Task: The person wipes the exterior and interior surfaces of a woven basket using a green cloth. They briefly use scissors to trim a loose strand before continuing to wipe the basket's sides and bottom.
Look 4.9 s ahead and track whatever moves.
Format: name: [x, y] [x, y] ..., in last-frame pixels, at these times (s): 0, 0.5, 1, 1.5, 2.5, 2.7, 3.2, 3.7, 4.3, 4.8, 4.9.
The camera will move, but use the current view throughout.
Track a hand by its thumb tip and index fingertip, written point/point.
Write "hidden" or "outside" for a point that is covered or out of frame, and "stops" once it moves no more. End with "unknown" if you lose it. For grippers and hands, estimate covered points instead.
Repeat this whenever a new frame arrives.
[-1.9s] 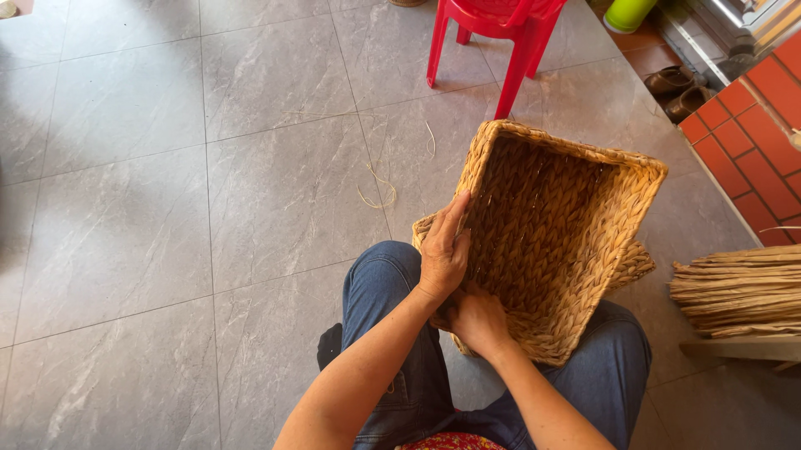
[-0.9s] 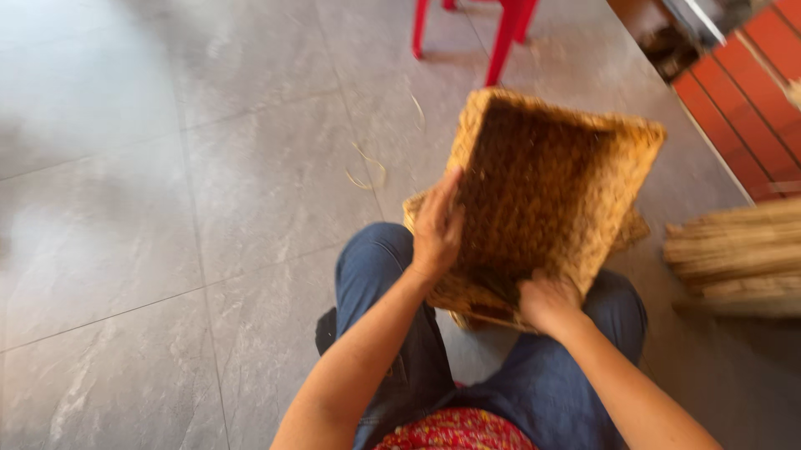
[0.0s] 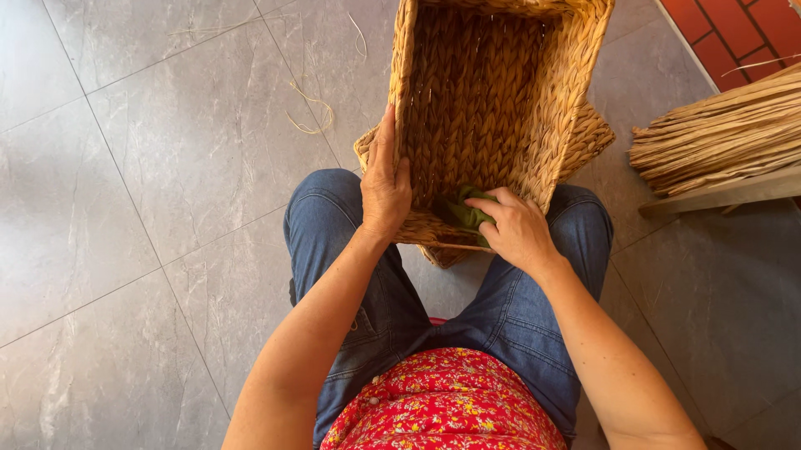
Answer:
woven rectangular basket: [491, 112] [488, 137] [480, 151] [470, 145] [469, 135] stops
green cloth: [467, 210] [491, 210] [454, 215] [395, 212] [464, 189] [497, 180] [405, 201] [477, 187] [495, 184] [386, 210] [391, 210]
left hand: [402, 166]/[386, 109] [432, 110]/[493, 79] [399, 129]/[383, 59] [362, 146]/[332, 93] stops
right hand: [486, 224]/[471, 203] [519, 215]/[513, 185] [463, 226]/[460, 204] [413, 221]/[402, 199] [490, 203]/[481, 181] [516, 198]/[510, 182] [423, 219]/[415, 195] [480, 204]/[480, 198] [515, 193]/[508, 186] [393, 222]/[395, 215] [405, 225]/[397, 206]

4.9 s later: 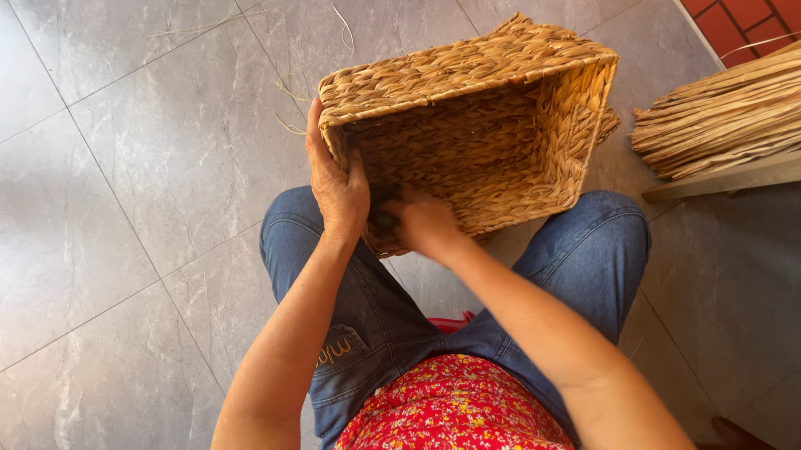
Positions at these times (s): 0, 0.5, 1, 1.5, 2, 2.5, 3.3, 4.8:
woven rectangular basket: [466, 138] [465, 142] [463, 139] [466, 141] [466, 144] [474, 162] stops
green cloth: [384, 212] [496, 175] [434, 197] [438, 192] [489, 183] [503, 214] [450, 126] [386, 181]
left hand: [351, 152]/[312, 102] [351, 152]/[313, 101] [352, 151]/[313, 103] [353, 151]/[313, 102] [357, 151]/[313, 103] [363, 132]/[334, 79] [359, 136]/[338, 75] [367, 133]/[342, 73]
right hand: [400, 228]/[390, 207] [499, 193]/[500, 195] [463, 204]/[446, 185] [454, 207]/[454, 206] [511, 196]/[500, 175] [516, 215]/[510, 198] [486, 146]/[469, 114] [407, 206]/[393, 186]

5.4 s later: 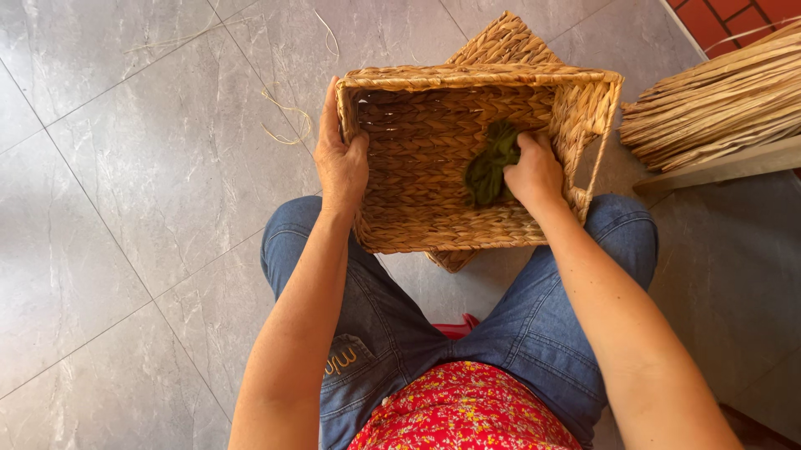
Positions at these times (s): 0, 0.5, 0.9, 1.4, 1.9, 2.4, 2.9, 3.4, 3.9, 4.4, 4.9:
green cloth: [492, 166] [385, 128] [497, 126] [430, 146] [458, 120] [471, 168] [450, 183] [483, 169] [434, 150] [504, 142] [390, 139]
right hand: [511, 169]/[512, 140] [414, 151]/[395, 124] [502, 135]/[518, 104] [454, 141]/[446, 108] [458, 152]/[455, 116] [493, 185]/[477, 159] [414, 210]/[403, 189] [498, 171]/[497, 141] [390, 164]/[376, 135] [525, 141]/[526, 112] [400, 181]/[381, 153]

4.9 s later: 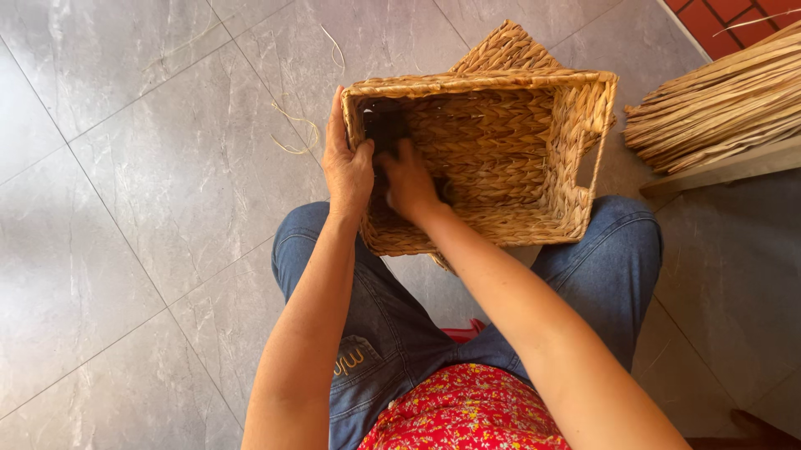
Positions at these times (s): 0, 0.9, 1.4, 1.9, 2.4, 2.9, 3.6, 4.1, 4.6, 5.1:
green cloth: [393, 143] [468, 164] [422, 181] [466, 148] [440, 115] [510, 111] [476, 155] [461, 157] [425, 188] [493, 182]
right hand: [402, 184]/[384, 156] [473, 194]/[461, 177] [448, 188]/[428, 175] [465, 137]/[460, 112] [463, 140]/[436, 113] [489, 147]/[502, 113] [511, 165]/[496, 142] [455, 191]/[459, 165] [455, 205]/[439, 198] [513, 186]/[506, 172]

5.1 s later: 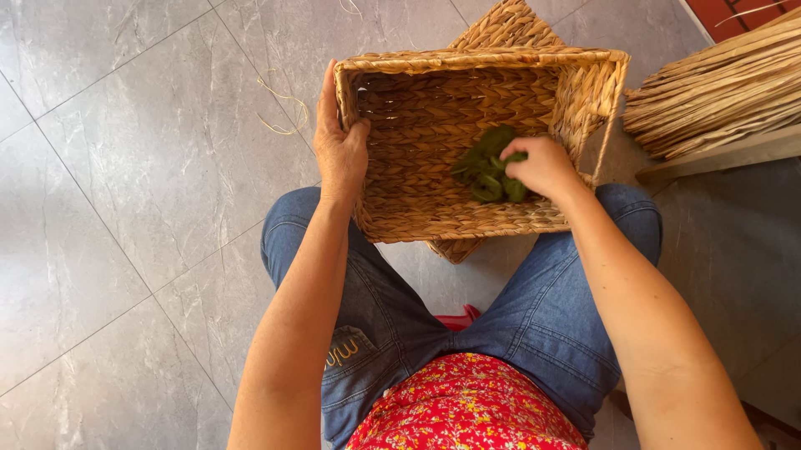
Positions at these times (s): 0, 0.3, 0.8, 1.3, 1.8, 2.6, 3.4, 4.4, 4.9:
green cloth: [489, 166] [490, 124] [416, 124] [511, 130] [457, 115] [500, 154] [385, 177] [405, 159] [471, 104]
right hand: [510, 170]/[503, 156] [498, 127]/[523, 88] [399, 138]/[386, 112] [523, 134]/[516, 92] [438, 150]/[436, 132] [493, 188]/[510, 168] [409, 202]/[398, 187] [439, 171]/[419, 153] [448, 132]/[450, 101]

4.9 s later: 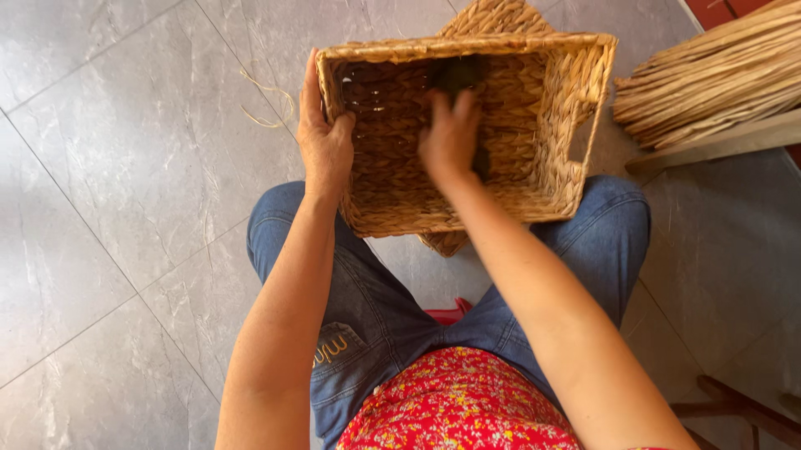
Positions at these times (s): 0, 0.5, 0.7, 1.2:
green cloth: [456, 100] [465, 146] [473, 141] [379, 165]
right hand: [433, 128]/[434, 97] [491, 140]/[482, 120] [479, 165]/[497, 133] [394, 197]/[381, 185]

